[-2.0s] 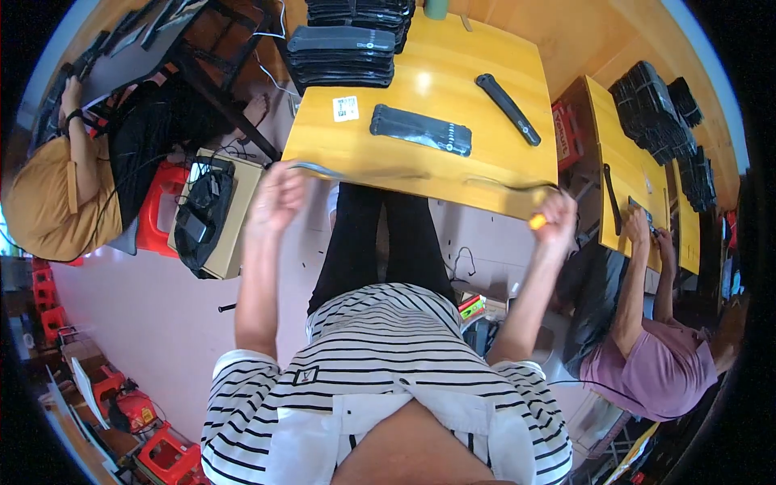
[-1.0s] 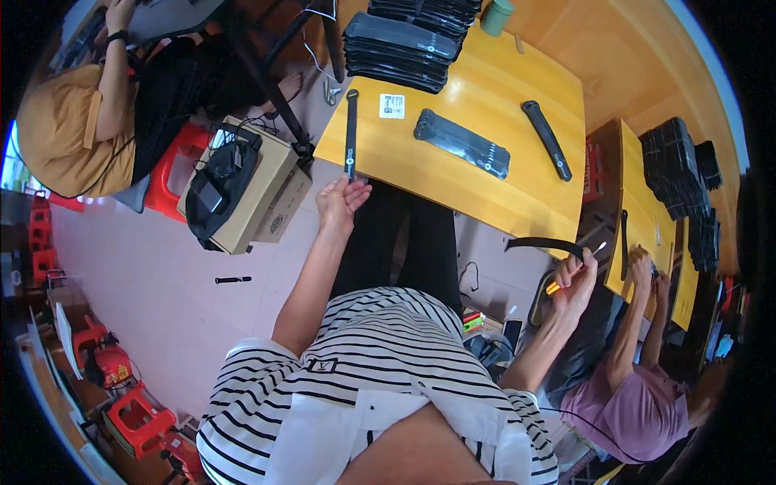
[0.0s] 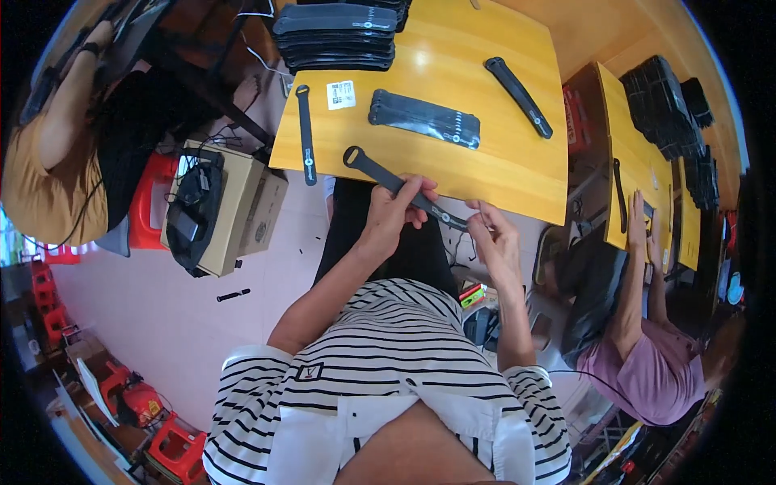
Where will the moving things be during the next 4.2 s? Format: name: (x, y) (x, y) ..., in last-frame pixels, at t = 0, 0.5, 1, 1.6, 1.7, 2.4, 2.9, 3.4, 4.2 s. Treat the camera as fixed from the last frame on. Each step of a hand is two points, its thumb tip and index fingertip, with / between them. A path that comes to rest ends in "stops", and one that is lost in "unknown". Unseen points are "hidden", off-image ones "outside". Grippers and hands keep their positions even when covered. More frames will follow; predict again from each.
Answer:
black hook-and-loop strap: (406, 190) (413, 179) (417, 135) (419, 138) (419, 137) (419, 136) (419, 136) (420, 135) hidden
yellow-handled screwdriver: (485, 230) (491, 212) (489, 154) (488, 152) (488, 152) (486, 152) (486, 151) (486, 150) (478, 104)
left hand: (418, 178)/(430, 187) (385, 159)/(394, 159) (367, 119)/(370, 120) (370, 122)/(368, 123) (371, 122)/(369, 123) (371, 120)/(369, 120) (372, 120)/(370, 121) (371, 122)/(365, 120) (419, 130)/(403, 93)
right hand: (469, 224)/(467, 217) (471, 209)/(468, 204) (471, 151)/(471, 157) (472, 150)/(473, 159) (472, 151)/(473, 159) (472, 150)/(474, 157) (473, 149)/(474, 157) (472, 149)/(478, 155) (477, 109)/(479, 110)

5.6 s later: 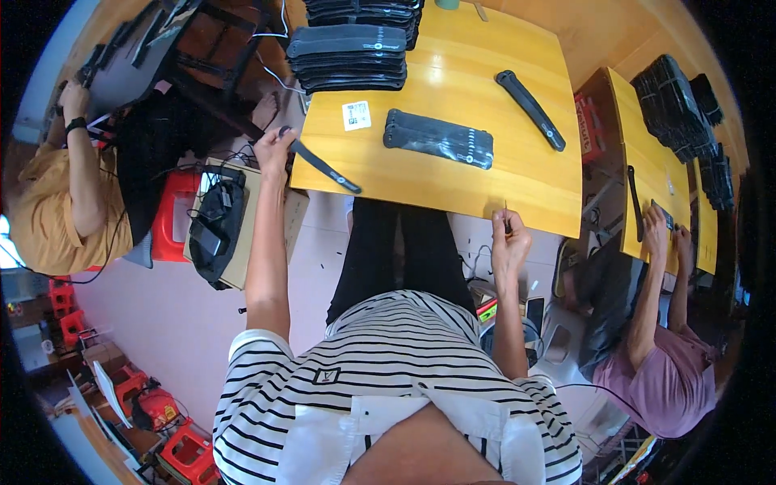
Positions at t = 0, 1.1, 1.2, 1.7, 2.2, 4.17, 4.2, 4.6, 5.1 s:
black hook-and-loop strap: (319, 164) (414, 209) (421, 200) (438, 152) (437, 153) hidden hidden hidden hidden
yellow-handled screwdriver: (507, 227) (496, 225) (499, 216) (500, 167) (500, 166) (516, 142) (510, 134) (479, 115) (487, 113)
left hand: (296, 131)/(293, 131) (358, 188)/(361, 183) (365, 179)/(368, 176) (385, 138)/(384, 139) (387, 139)/(383, 139) (386, 128)/(376, 116) (404, 130)/(390, 110) (442, 143)/(430, 108) (425, 133)/(406, 96)
right hand: (498, 215)/(496, 215) (475, 221)/(473, 224) (480, 212)/(478, 217) (486, 163)/(492, 175) (487, 163)/(493, 172) (510, 143)/(511, 147) (505, 134)/(509, 139) (481, 116)/(486, 119) (484, 114)/(490, 117)

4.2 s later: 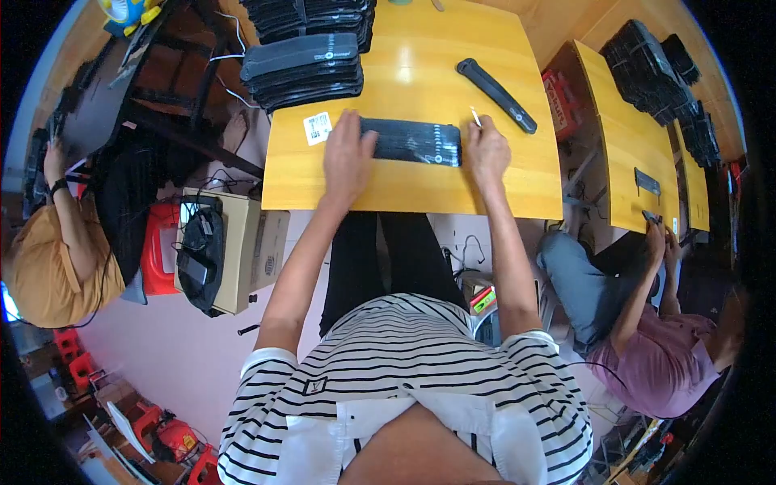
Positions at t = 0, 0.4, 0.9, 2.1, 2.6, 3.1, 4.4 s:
sheet of overlapping black straps: (406, 141) (406, 141) (406, 141) (410, 139) (415, 142) (340, 120) (390, 194)
yellow-handled screwdriver: (478, 124) (444, 109) (452, 107) (487, 131) (484, 128) (485, 127) (495, 146)
left hand: (368, 136)/(352, 118) (409, 143)/(392, 109) (390, 135)/(366, 101) (359, 112)/(346, 125) (363, 115)/(355, 126) (229, 128)/(242, 151) (308, 155)/(338, 157)
right hand: (473, 125)/(477, 129) (446, 109)/(451, 112) (449, 107)/(456, 109) (490, 142)/(492, 131) (487, 143)/(489, 134) (488, 142)/(490, 136) (480, 148)/(456, 166)

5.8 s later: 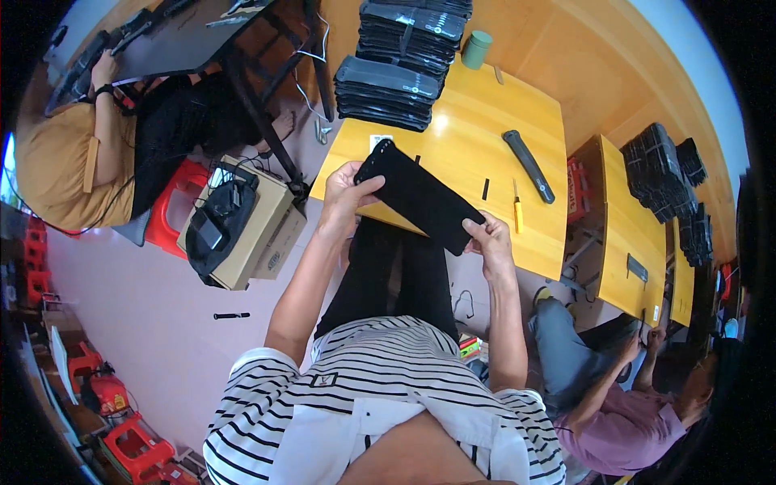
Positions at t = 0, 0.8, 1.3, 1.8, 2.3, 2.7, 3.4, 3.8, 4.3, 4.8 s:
sheet of overlapping black straps: (421, 196) (446, 187) (394, 125) (389, 70) (390, 81) stops
left hand: (382, 179)/(376, 162) (418, 215)/(427, 202) (380, 107)/(379, 104) (349, 60)/(343, 60) (348, 69)/(344, 59) (349, 72)/(347, 63) (413, 292)/(417, 277) (461, 334)/(461, 321) (417, 309)/(418, 306) (419, 269)/(424, 267)
right hand: (464, 223)/(465, 208) (451, 147)/(442, 134) (448, 149)/(447, 155) (436, 73)/(441, 70) (429, 86)/(437, 77) (430, 85)/(436, 78) (313, 275)/(313, 276) (270, 374)/(262, 369) (529, 201)/(541, 186) (544, 191)/(530, 194)

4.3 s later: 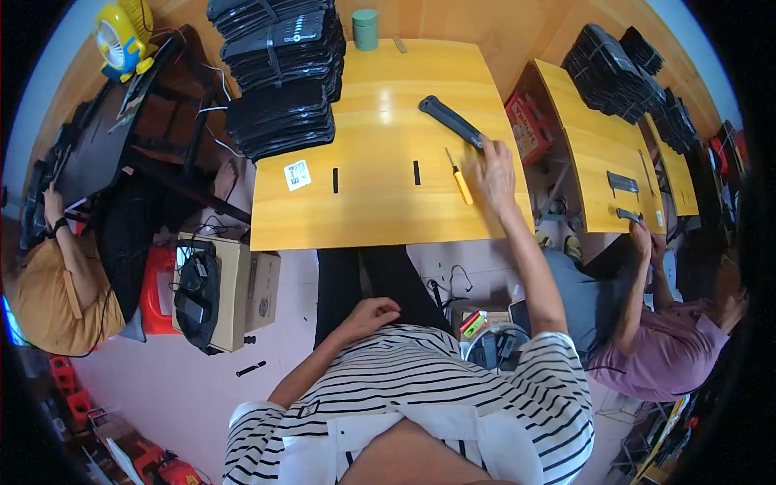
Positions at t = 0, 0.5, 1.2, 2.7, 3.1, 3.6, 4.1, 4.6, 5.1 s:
bundle of black straps: (455, 122) (454, 132) (387, 208) (391, 205) (386, 213) (393, 221) (387, 214) (394, 188) (429, 217)
left hand: (398, 314)/(399, 310) (375, 281)/(383, 276) (398, 239)/(398, 236) (403, 262)/(404, 242) (400, 253)/(406, 242) (403, 265)/(415, 253) (406, 264)/(415, 252) (424, 252)/(419, 238) (423, 281)/(411, 257)
right hand: (471, 164)/(477, 144) (480, 151)/(466, 159) (403, 255)/(408, 251) (403, 264)/(403, 241) (410, 272)/(397, 241) (419, 275)/(403, 255) (426, 264)/(415, 250) (436, 256)/(434, 222) (437, 188)/(441, 153)

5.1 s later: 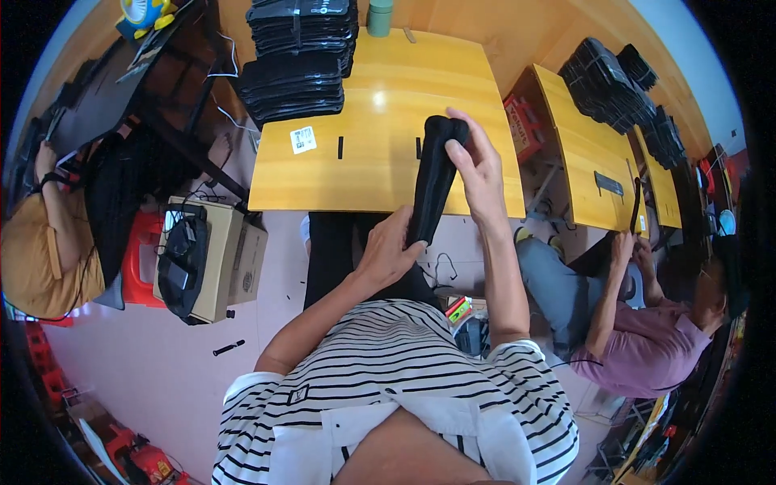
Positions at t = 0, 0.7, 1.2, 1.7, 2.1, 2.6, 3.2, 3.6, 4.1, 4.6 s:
bundle of black straps: (434, 179) (411, 218) (422, 232) (427, 218) (418, 214) (432, 243) (408, 232) (215, 210) (260, 265) (266, 254)
thin bundle of black straps: hidden hidden hidden hidden hidden hidden (441, 231) (543, 251) (534, 132) (481, 122)
left hand: (422, 245)/(412, 221) (420, 196)/(413, 181) (429, 204)/(420, 189) (438, 210)/(425, 200) (429, 205)/(416, 197) (447, 214)/(431, 188) (402, 195)/(405, 201) (162, 182)/(179, 170) (237, 233)/(245, 230) (244, 225)/(255, 217)
right hand: (447, 147)/(451, 119) (419, 211)/(427, 180) (436, 207)/(435, 182) (449, 193)/(426, 186) (439, 189)/(417, 184) (470, 182)/(449, 177) (471, 188)/(459, 185) (585, 224)/(576, 216) (530, 138)/(531, 119) (488, 162)/(488, 136)

